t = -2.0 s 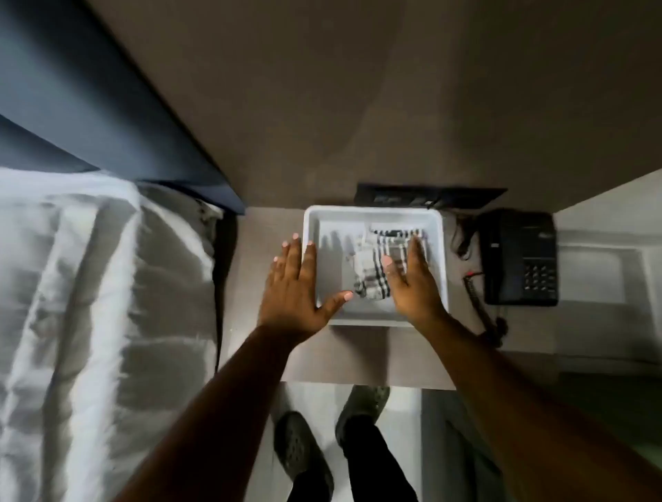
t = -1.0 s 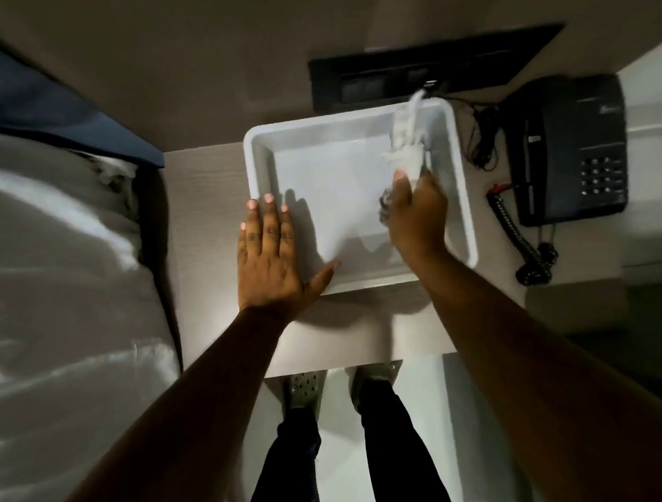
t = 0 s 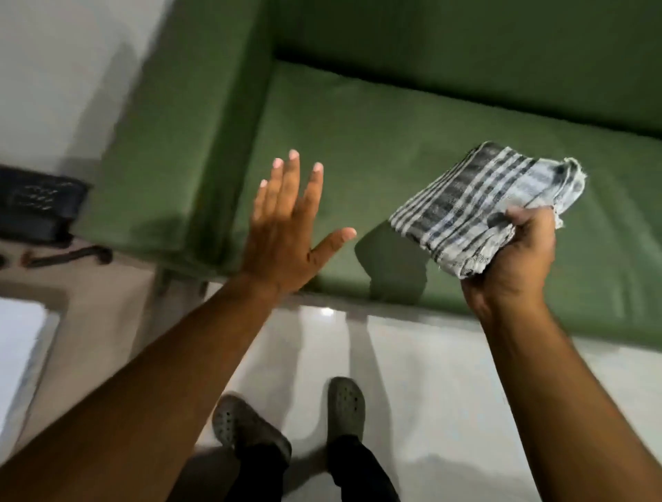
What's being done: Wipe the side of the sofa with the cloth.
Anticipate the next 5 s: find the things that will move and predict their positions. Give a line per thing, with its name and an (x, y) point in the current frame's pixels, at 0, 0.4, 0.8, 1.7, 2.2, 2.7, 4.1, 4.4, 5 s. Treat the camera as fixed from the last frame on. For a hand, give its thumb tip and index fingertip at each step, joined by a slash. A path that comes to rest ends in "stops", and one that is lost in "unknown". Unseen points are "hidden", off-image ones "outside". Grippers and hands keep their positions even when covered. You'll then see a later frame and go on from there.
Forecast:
black and white checked cloth: (484, 205) outside outside outside outside outside (655, 354) (636, 358) (652, 363)
left hand: (349, 224)/(314, 169) (563, 309)/(556, 255) outside outside outside outside outside stops
right hand: (500, 212)/(488, 178) outside outside outside/(647, 358) (659, 378)/(642, 341) outside/(629, 338) (652, 343)/(631, 342) (623, 341)/(602, 338) (642, 347)/(617, 342)

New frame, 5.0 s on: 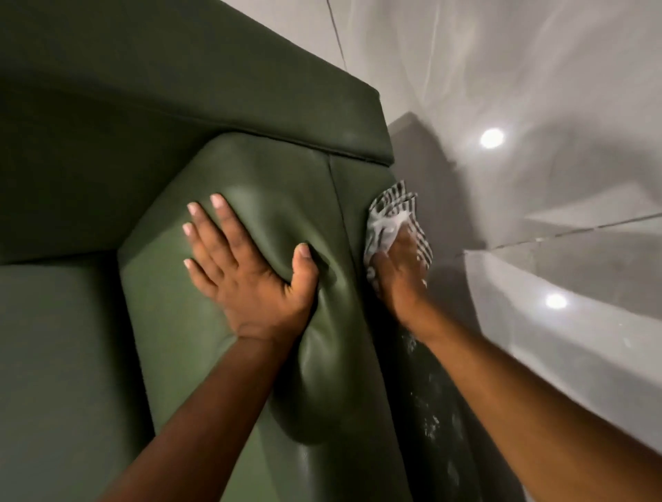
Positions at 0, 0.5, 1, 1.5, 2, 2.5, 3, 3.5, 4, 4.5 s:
black and white checked cloth: (395, 233) (442, 337) (426, 289) (414, 301) (412, 353) (433, 427) (446, 482) outside outside outside
left hand: (301, 240)/(212, 201) (354, 316)/(250, 265) (354, 315)/(247, 266) (342, 381)/(264, 304) (376, 482)/(295, 414) outside/(307, 486) outside outside outside outside
right hand: (376, 239)/(396, 215) (430, 326)/(418, 314) (410, 298)/(431, 273) (401, 317)/(413, 281) (398, 390)/(410, 328) (414, 456)/(433, 401) outside/(431, 453) outside/(476, 499) outside outside

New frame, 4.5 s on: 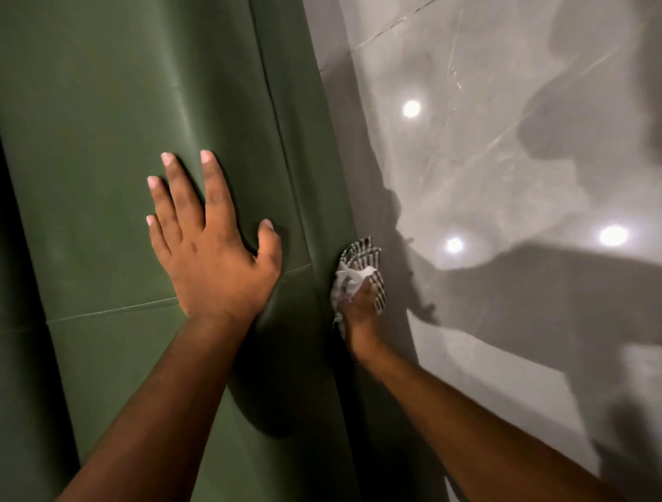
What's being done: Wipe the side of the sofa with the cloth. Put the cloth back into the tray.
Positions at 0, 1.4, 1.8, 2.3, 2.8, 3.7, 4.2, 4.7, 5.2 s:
black and white checked cloth: (358, 282) (282, 38) (270, 3) outside outside hidden hidden hidden outside
left hand: (265, 223)/(200, 157) (231, 14)/outside (243, 31)/outside (244, 41)/outside (242, 26)/outside unknown
right hand: (336, 294)/(361, 277) (269, 71)/(273, 45) (260, 47)/(259, 3) outside outside unknown

